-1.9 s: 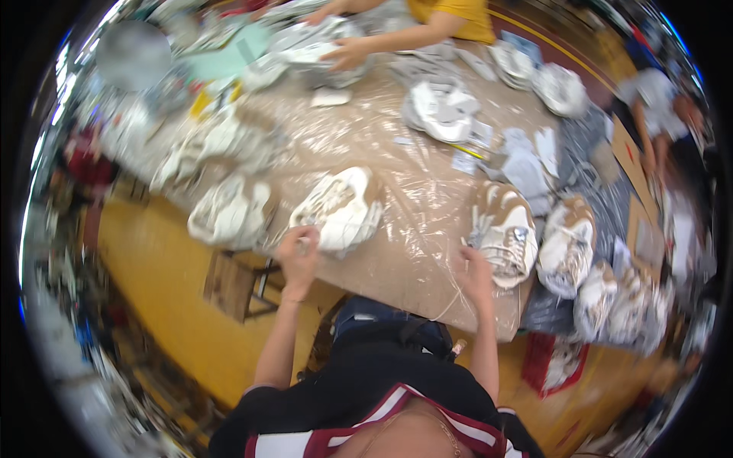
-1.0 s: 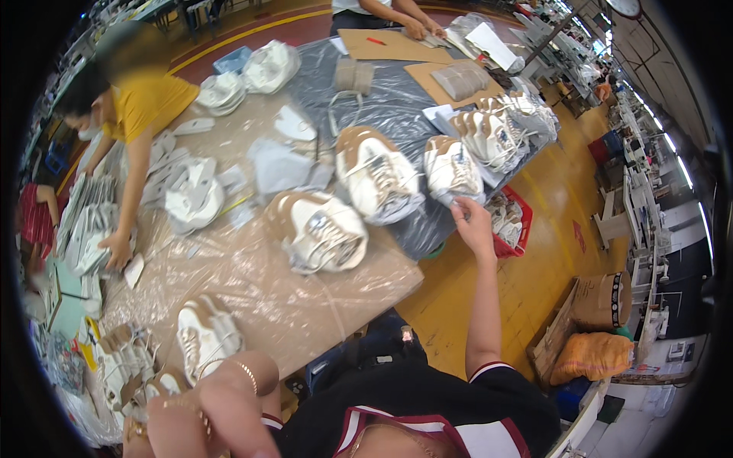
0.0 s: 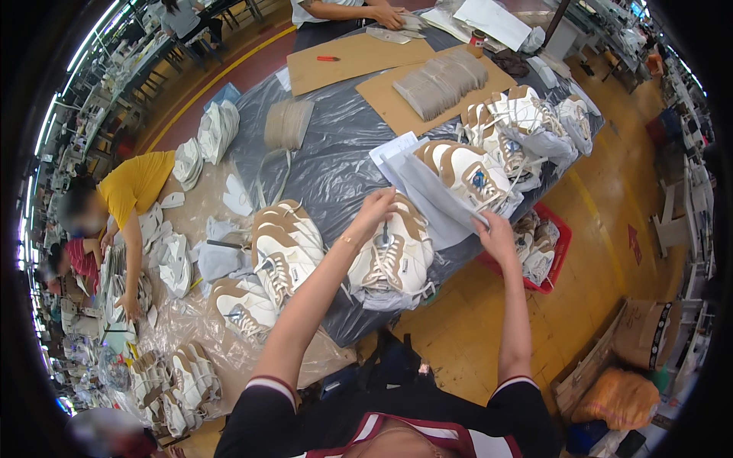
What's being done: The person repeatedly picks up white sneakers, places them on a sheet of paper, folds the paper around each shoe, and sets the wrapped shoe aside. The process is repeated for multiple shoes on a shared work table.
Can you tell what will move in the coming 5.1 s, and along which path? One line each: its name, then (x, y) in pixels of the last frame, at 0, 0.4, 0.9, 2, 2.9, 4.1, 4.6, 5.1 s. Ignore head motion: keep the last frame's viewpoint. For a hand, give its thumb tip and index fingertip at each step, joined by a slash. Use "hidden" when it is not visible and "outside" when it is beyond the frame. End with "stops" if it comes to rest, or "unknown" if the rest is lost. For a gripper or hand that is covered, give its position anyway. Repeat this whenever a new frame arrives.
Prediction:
stack of pale grey paper sheets: (433, 203) (417, 222) (242, 324) (235, 317) (218, 322) stops
left hand: (394, 186)/(396, 194) (414, 210)/(406, 201) (208, 345)/(207, 335) (226, 329)/(211, 326) (237, 360)/(244, 358) (242, 357)/(245, 356) (225, 341)/(228, 340) (225, 338)/(231, 339)
right hand: (475, 221)/(477, 217) (393, 281)/(397, 261) (339, 309)/(342, 282) (275, 322)/(252, 301) (237, 361)/(238, 353) (235, 353)/(241, 349) stops

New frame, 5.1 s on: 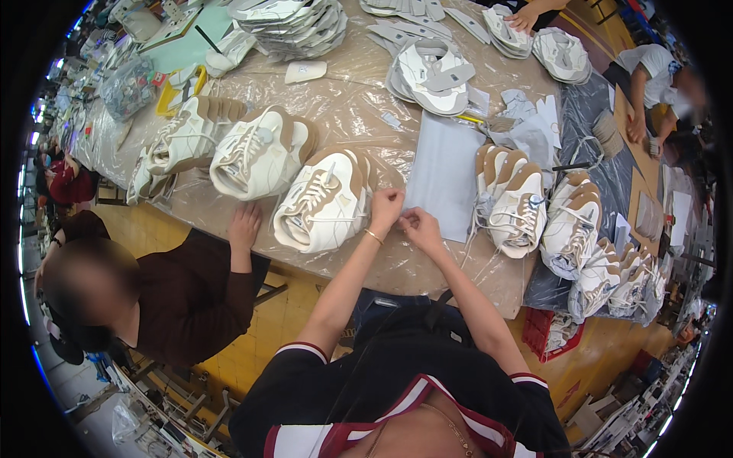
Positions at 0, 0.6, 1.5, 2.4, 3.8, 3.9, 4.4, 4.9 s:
pale grey wrapping paper sheet: hidden (448, 176) (449, 178) (440, 176) (419, 233) (421, 232) (420, 257) (424, 250)
left hand: (403, 190)/(400, 194) (420, 193)/(424, 196) (417, 195)/(419, 198) (408, 177)/(396, 163) (391, 231)/(390, 226) (390, 231)/(391, 225) (389, 234)/(395, 234) (391, 234)/(395, 230)
right hand: (403, 218)/(407, 216) (427, 199)/(428, 196) (431, 184)/(430, 185) (444, 182)/(441, 183) (447, 237)/(451, 233) (448, 235)/(450, 231) (464, 242)/(455, 238) (461, 230)/(462, 219)

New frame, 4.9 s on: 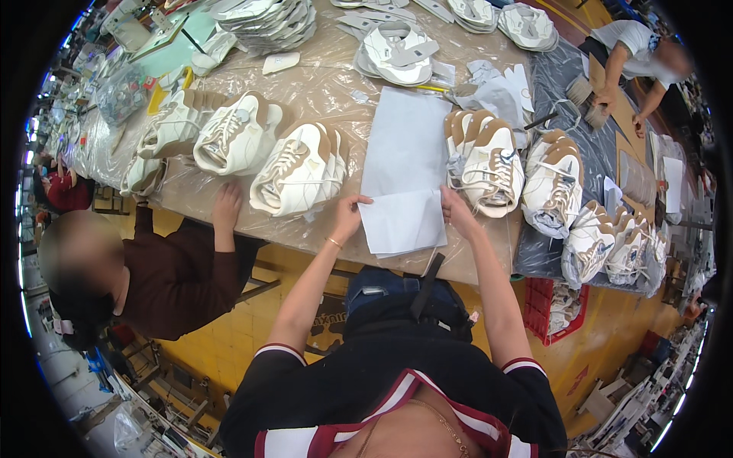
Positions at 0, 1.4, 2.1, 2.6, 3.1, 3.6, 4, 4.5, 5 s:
white and tan sneaker upper: (291, 169) (291, 169) (296, 137) (395, 166) stops
pale grey wrapping paper sheet: (403, 221) (400, 224) (444, 227) (480, 253) (432, 236) (397, 244) (383, 266) (390, 256) (387, 214)
left hand: (369, 207)/(372, 203) (392, 212)/(389, 201) (309, 186)/(288, 173) (416, 211)/(411, 199) (398, 215)/(412, 212) (372, 249)/(370, 241) (359, 282)/(352, 271) (362, 273)/(363, 271) (359, 231)/(348, 224)
right hand: (439, 198)/(440, 189) (416, 197)/(422, 198) (475, 209)/(478, 213) (493, 247)/(495, 249) (434, 295)/(432, 286) (413, 257)/(429, 232) (411, 254)/(412, 250) (407, 234)/(408, 230) (399, 197)/(399, 187)

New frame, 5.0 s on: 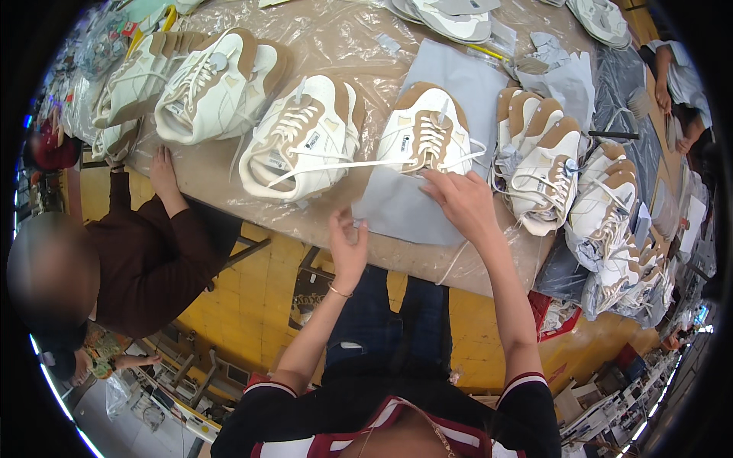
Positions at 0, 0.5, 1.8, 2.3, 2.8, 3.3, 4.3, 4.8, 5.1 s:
white and tan sneaker upper: (426, 135) (426, 135) (421, 147) (426, 143) (425, 151) (429, 159) (507, 129) (489, 128) (467, 126)
pale grey wrapping paper sheet: (408, 207) (408, 194) (414, 206) (410, 202) (400, 190) (407, 207) (530, 140) (481, 146) (456, 145)
left hand: (367, 221)/(353, 209) (404, 210)/(412, 186) (400, 213)/(410, 199) (394, 209)/(404, 188) (396, 193)/(391, 179) (370, 170)/(401, 169) (499, 178)/(499, 171) (449, 186)/(444, 167) (423, 161)/(447, 162)
right hand: (428, 191)/(431, 178) (435, 215)/(434, 202) (432, 219)/(421, 203) (403, 212)/(404, 184) (407, 210)/(413, 188) (413, 225)/(417, 205) (564, 124)/(543, 118) (523, 137)/(501, 145) (482, 147)/(470, 158)

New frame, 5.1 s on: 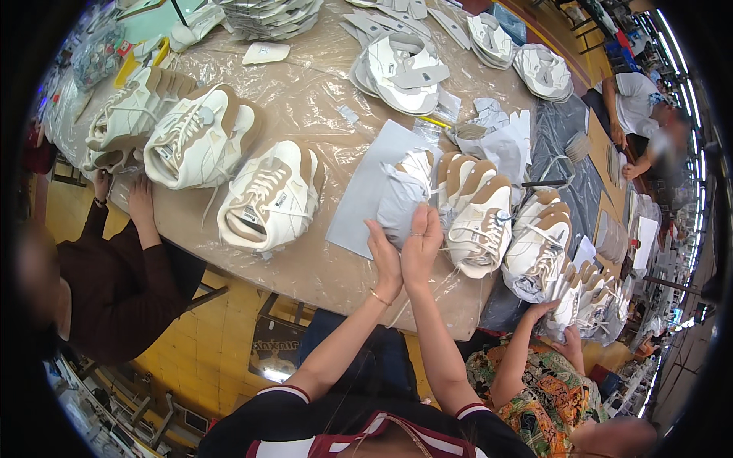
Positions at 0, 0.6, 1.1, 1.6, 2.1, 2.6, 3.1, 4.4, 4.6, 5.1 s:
white and tan sneaker upper: (410, 189) (412, 192) (416, 204) (403, 208) (397, 214) (420, 205) (427, 223) (406, 251) stops
stack of pale grey paper sheets: (366, 189) (366, 189) (366, 189) (366, 189) (366, 189) (366, 189) (366, 189) (366, 189) (366, 189) (399, 168)
pale grey wrapping paper sheet: (400, 206) (396, 216) (375, 235) (356, 232) (353, 236) (386, 262) (387, 266) (381, 306) (401, 278) (453, 280)
left hand: (372, 220)/(393, 220) (369, 220)/(366, 213) (367, 204)/(371, 200) (335, 198)/(336, 197) (335, 203)/(354, 204) (333, 197)/(362, 181) (353, 203)/(384, 200) (359, 278)/(365, 267) (362, 241)/(362, 233) (368, 174)/(354, 164)
right hand: (420, 208)/(412, 216) (408, 218)/(411, 230) (390, 236)/(396, 242) (371, 243)/(381, 249) (353, 253)/(365, 253) (387, 290)/(396, 278) (393, 293)/(411, 270) (402, 312)/(402, 303) (428, 294)/(431, 293) (468, 274)/(473, 267)

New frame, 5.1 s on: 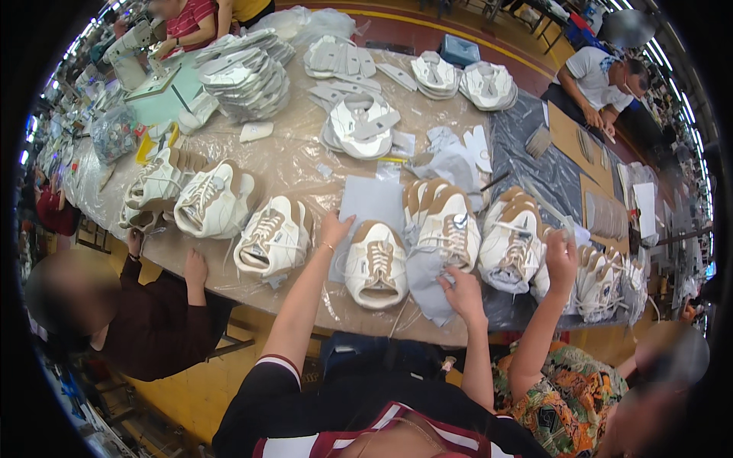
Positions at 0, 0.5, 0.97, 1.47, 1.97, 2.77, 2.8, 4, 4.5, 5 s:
stack of pale grey paper sheets: (371, 204) (308, 200) (368, 188) (363, 171) (364, 174) (367, 160) stops
pale grey wrapping paper sheet: (431, 285) (385, 199) hidden hidden hidden hidden hidden hidden hidden hidden
pale grey wrapping paper sheet: hidden hidden hidden hidden (366, 178) (360, 213) (361, 218) (374, 308) (374, 316) (383, 329)
left hand: (352, 216)/(341, 210) (272, 200)/(269, 197) (336, 169)/(334, 172) (336, 220)/(341, 219) (345, 225)/(351, 228) (322, 229)/(328, 226) (315, 233)/(328, 228) (349, 317)/(342, 303) (365, 320)/(355, 301) (369, 319)/(375, 305)
right hand: (442, 277)/(447, 271) (408, 199)/(411, 197) (397, 186)/(401, 180) (370, 224)/(372, 213) (362, 237)/(363, 227) (376, 272)/(378, 265) (371, 288)/(374, 282) (380, 328)/(383, 305) (385, 323)/(387, 304) (389, 321)/(386, 308)

